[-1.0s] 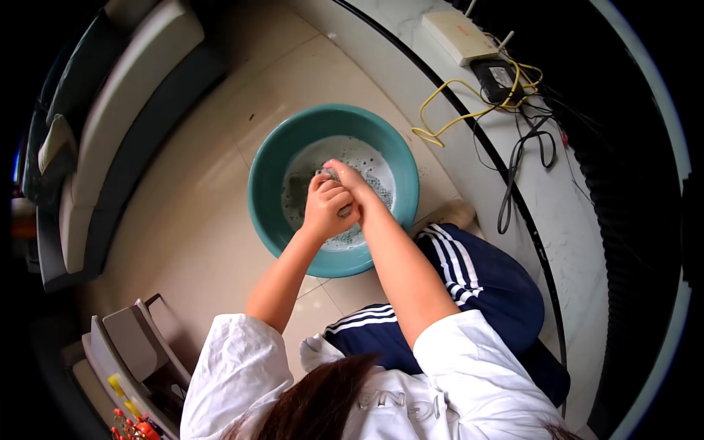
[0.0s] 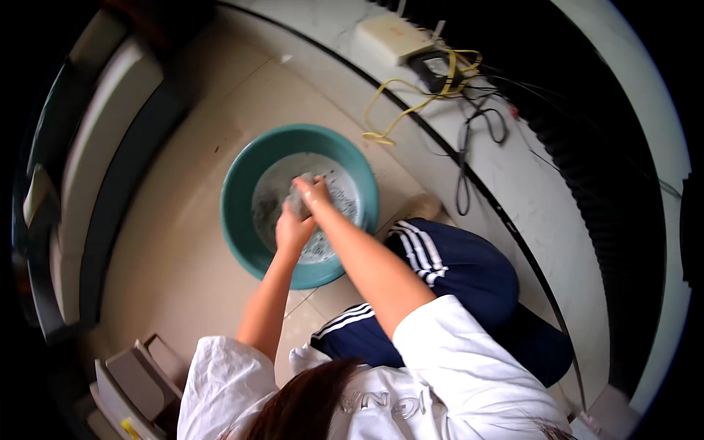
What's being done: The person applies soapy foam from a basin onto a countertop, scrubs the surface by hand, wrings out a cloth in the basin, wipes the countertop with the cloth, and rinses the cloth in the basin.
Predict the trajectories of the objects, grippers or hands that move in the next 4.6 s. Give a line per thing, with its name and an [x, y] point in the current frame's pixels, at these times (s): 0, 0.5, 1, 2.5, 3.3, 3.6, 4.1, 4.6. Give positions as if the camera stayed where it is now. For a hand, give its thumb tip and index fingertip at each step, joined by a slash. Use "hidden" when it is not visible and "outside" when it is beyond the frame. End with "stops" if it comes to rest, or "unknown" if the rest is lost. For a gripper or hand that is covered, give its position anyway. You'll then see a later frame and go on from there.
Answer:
gray cloth: [300, 196] [303, 168] [513, 144] [582, 264] [598, 255] [589, 234] [564, 283] [568, 272]
left hand: [315, 214]/[293, 200] [322, 217]/[296, 181] [474, 189]/[503, 159] [527, 221]/[535, 206] stops
right hand: [292, 179]/[306, 180] [289, 170]/[329, 152] [513, 150]/[511, 117] [576, 275]/[590, 256] [591, 264]/[609, 249] [584, 243]/[601, 227] [558, 293]/[576, 274] [556, 277]/[577, 278]

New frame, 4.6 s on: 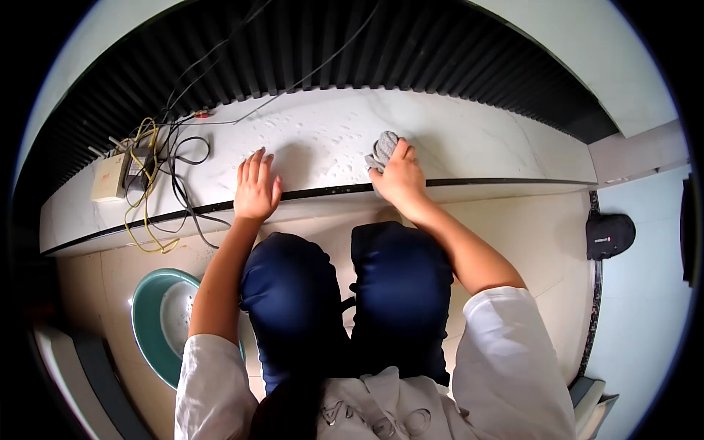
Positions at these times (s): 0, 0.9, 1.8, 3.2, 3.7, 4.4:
gray cloth: [384, 152] [378, 107] [349, 152] [328, 163] [182, 200] [181, 352]
left hand: [277, 178]/[270, 156] [273, 177]/[265, 153] [272, 175]/[266, 153] [271, 175]/[265, 157] [176, 272]/[151, 251] [181, 357]/[178, 354]
right hand: [375, 171]/[402, 143] [370, 110]/[396, 95] [344, 161]/[369, 137] [332, 173]/[322, 140] [176, 190]/[167, 188] [178, 359]/[161, 332]

